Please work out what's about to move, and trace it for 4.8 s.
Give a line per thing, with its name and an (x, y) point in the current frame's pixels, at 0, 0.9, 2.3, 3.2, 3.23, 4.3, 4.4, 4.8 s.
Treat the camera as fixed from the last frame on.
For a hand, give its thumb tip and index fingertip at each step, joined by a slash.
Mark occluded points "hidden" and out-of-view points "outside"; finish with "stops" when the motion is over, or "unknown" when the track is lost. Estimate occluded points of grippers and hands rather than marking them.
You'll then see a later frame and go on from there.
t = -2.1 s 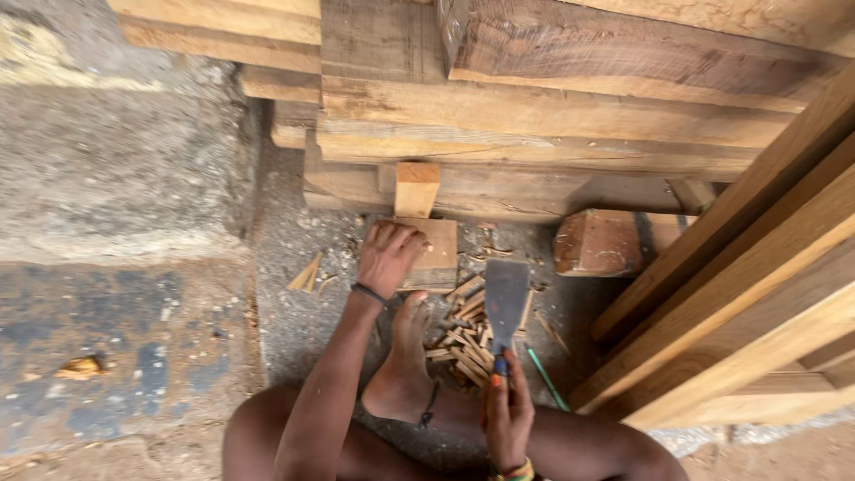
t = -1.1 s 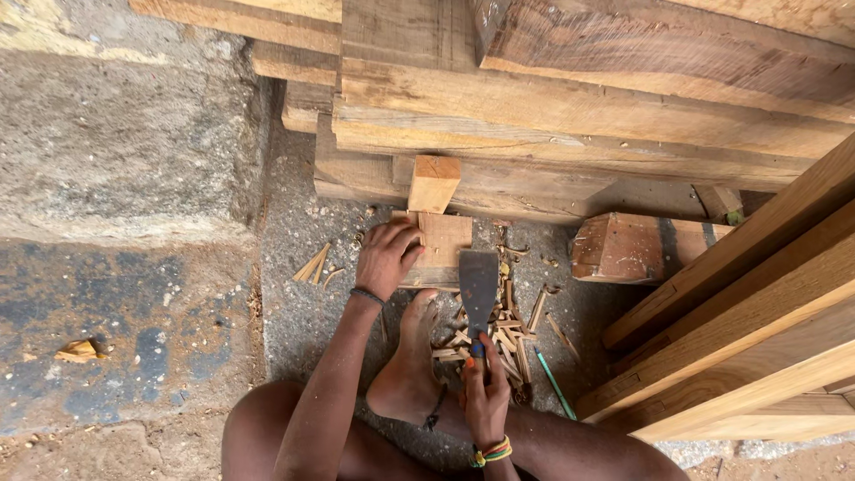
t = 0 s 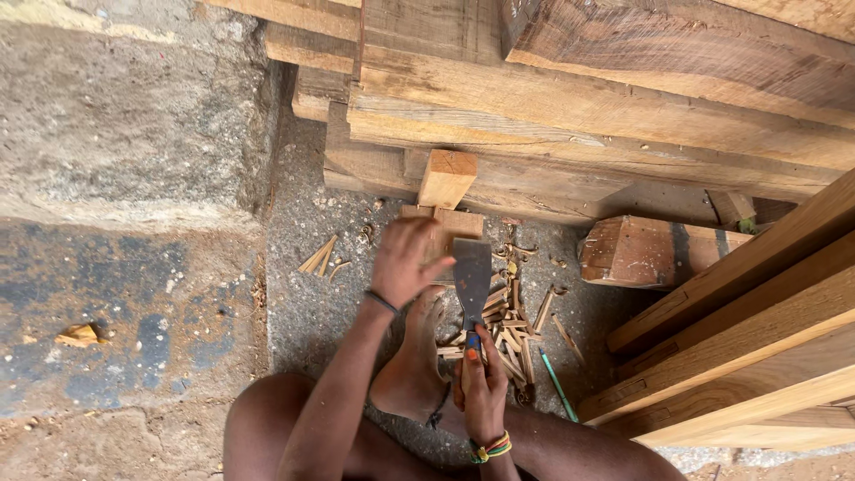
wide-bladed chisel with blue and orange handle: (472, 310) (459, 310) (448, 291) (496, 293) (495, 299) (496, 316) (492, 313) (476, 310)
left hand: (453, 260)/(439, 225) (507, 319)/(486, 312) (495, 293)/(472, 288) (442, 270)/(431, 248) (442, 267)/(431, 244) (467, 262)/(444, 216) (496, 287)/(485, 239) (524, 325)/(511, 315)
right hand: (473, 352)/(478, 327) (472, 354)/(468, 332) (452, 337)/(455, 312) (499, 331)/(499, 306) (497, 334)/(497, 309) (501, 356)/(506, 333) (498, 354)/(501, 331) (492, 356)/(494, 332)

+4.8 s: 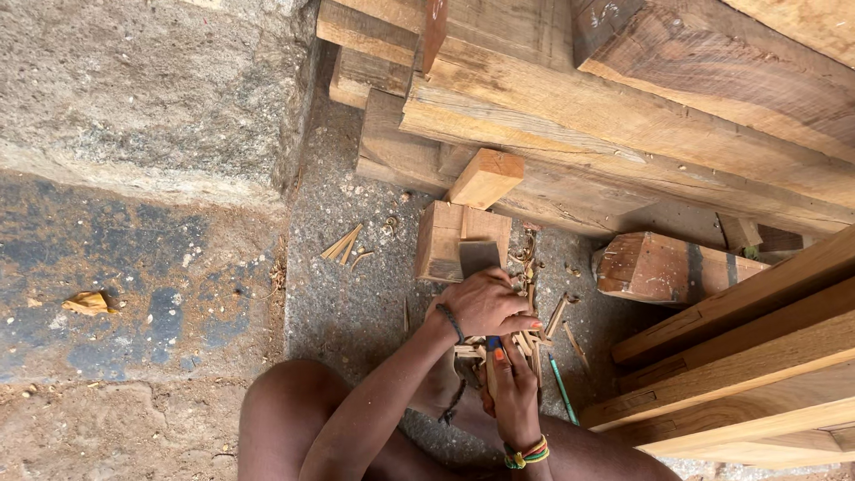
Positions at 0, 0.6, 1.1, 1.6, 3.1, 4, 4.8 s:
wide-bladed chisel with blue and orange handle: (488, 310) (487, 308) (499, 302) (478, 306) (516, 323) (517, 321) (485, 310)
left hand: (536, 328)/(521, 318) (536, 320)/(508, 313) (544, 301)/(520, 303) (526, 315)/(501, 308) (459, 251)/(453, 231) (473, 255)/(453, 214) (530, 325)/(508, 317)
right hand: (500, 356)/(501, 333) (500, 348)/(497, 327) (519, 346)/(518, 321) (483, 350)/(489, 325) (518, 358)/(517, 335) (522, 360)/(522, 336) (496, 358)/(496, 335)

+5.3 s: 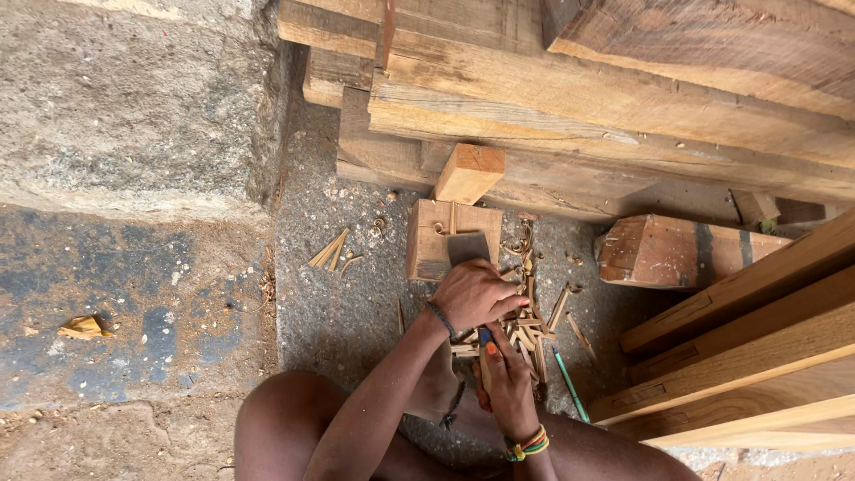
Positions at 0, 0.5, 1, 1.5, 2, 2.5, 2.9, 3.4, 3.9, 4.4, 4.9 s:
wide-bladed chisel with blue and orange handle: (480, 302) (455, 273) (504, 271) (533, 324) (530, 317) (558, 334) (608, 380) (584, 377) (581, 371) (581, 367) (577, 365)
left hand: (525, 305)/(502, 302) (501, 273)/(481, 270) (481, 271)/(467, 257) (448, 220)/(436, 209) (311, 224)/(300, 219) (278, 230)/(268, 218) (442, 287)/(444, 283) (472, 271)/(472, 257) (482, 288)/(481, 279) (462, 271)/(457, 261) (441, 220)/(426, 213)
right hand: (493, 350)/(489, 325) (459, 317)/(461, 294) (495, 315)/(499, 291) (527, 364)/(536, 337) (522, 354)/(530, 328) (550, 372)/(557, 345) (593, 423)/(601, 395) (574, 419)/(580, 391) (568, 413)/(577, 386) (569, 407)/(578, 380) (566, 406)/(578, 380)

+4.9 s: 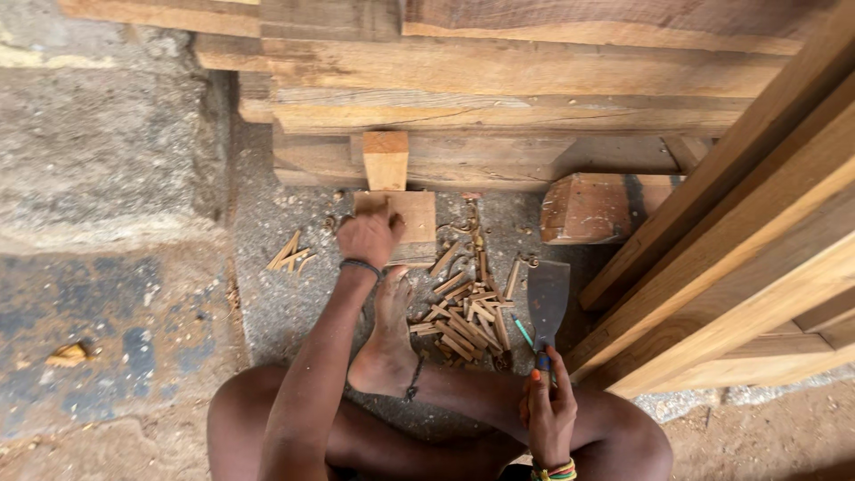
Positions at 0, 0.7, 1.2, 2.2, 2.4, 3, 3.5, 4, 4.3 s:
wide-bladed chisel with blue and orange handle: (544, 333) (544, 326) (432, 305) (433, 303) (433, 304) (435, 304) (432, 305) (424, 307) (431, 305)
left hand: (400, 216)/(386, 211) (391, 213)/(380, 211) (483, 323)/(476, 301) (476, 313)/(457, 307) (477, 313)/(456, 306) (480, 315)/(458, 306) (478, 315)/(457, 307) (471, 322)/(444, 311) (477, 313)/(449, 309)
right hand: (537, 372)/(548, 347) (537, 365)/(549, 340) (446, 351)/(439, 341) (451, 344)/(438, 331) (452, 346)/(439, 330) (455, 345)/(446, 327) (451, 346)/(442, 330) (434, 353)/(434, 329) (445, 348)/(443, 326)

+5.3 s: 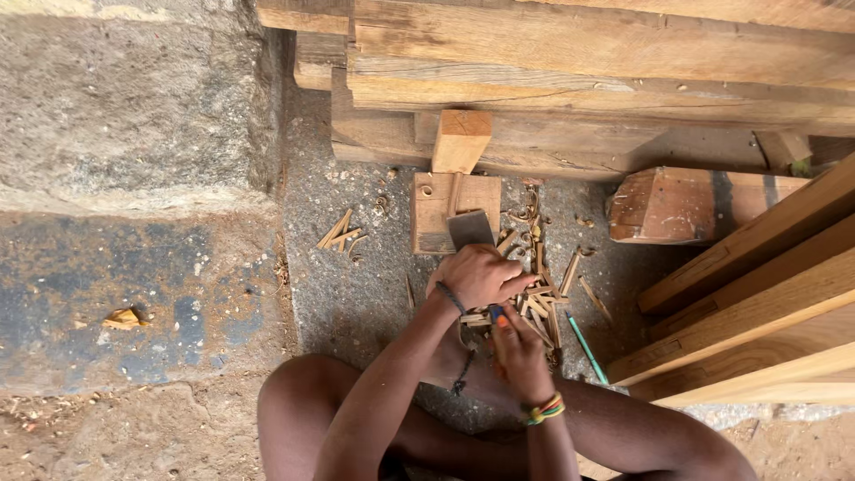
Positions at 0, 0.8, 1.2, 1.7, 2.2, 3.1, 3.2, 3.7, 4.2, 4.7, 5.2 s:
wide-bladed chisel with blue and orange handle: (484, 281) (472, 278) (476, 273) (456, 247) (472, 260) (498, 276) (500, 278) (493, 282) (491, 279) (480, 265) (465, 267)
left hand: (531, 284)/(505, 280) (521, 291)/(497, 279) (522, 286)/(505, 274) (502, 257)/(489, 244) (437, 196)/(420, 165) (470, 187)/(440, 187) (477, 186)/(438, 179) (460, 228)/(451, 201) (450, 227)/(446, 208) (485, 272)/(482, 256) (520, 281)/(492, 279)
right hand: (499, 322)/(495, 303) (479, 323)/(484, 301) (481, 314)/(483, 290) (453, 290)/(462, 267) (478, 296)/(476, 272) (501, 316)/(504, 289) (503, 317)/(506, 291) (499, 322)/(499, 297) (499, 321)/(496, 295) (487, 309)/(485, 288) (468, 316)/(470, 293)

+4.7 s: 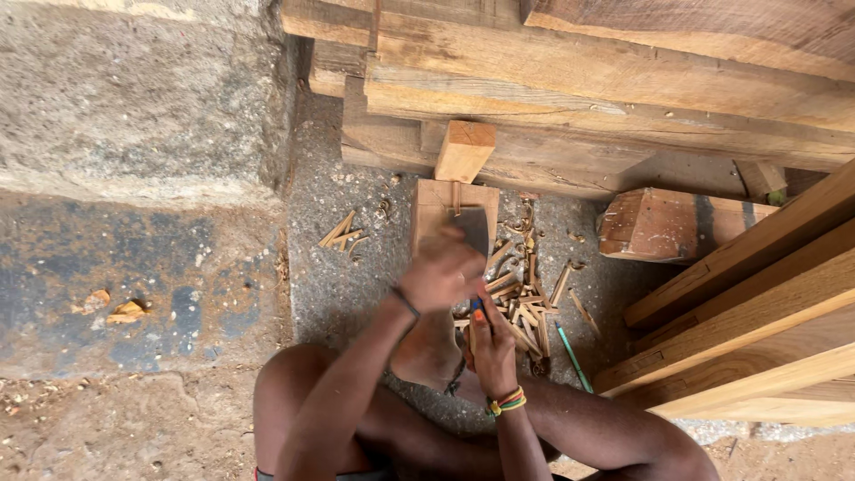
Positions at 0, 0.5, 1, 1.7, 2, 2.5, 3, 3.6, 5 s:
wide-bladed chisel with blue and orange handle: (474, 275) (460, 276) (467, 255) (531, 296) (531, 302) (529, 303) (518, 303) (480, 290) (477, 289)
left hand: (479, 281)/(477, 266) (512, 292)/(486, 290) (522, 263)/(487, 259) (469, 255)/(456, 238) (462, 234)/(454, 206) (452, 229)/(439, 206) (472, 242)/(449, 199) (523, 304)/(500, 293) (519, 300)/(492, 292)
right hand: (480, 317)/(478, 298) (460, 323)/(463, 302) (460, 290)/(464, 270) (527, 326)/(543, 300) (530, 338)/(551, 314) (531, 341)/(546, 318) (521, 347)/(535, 320) (491, 338)/(499, 313) (487, 336)/(496, 311)

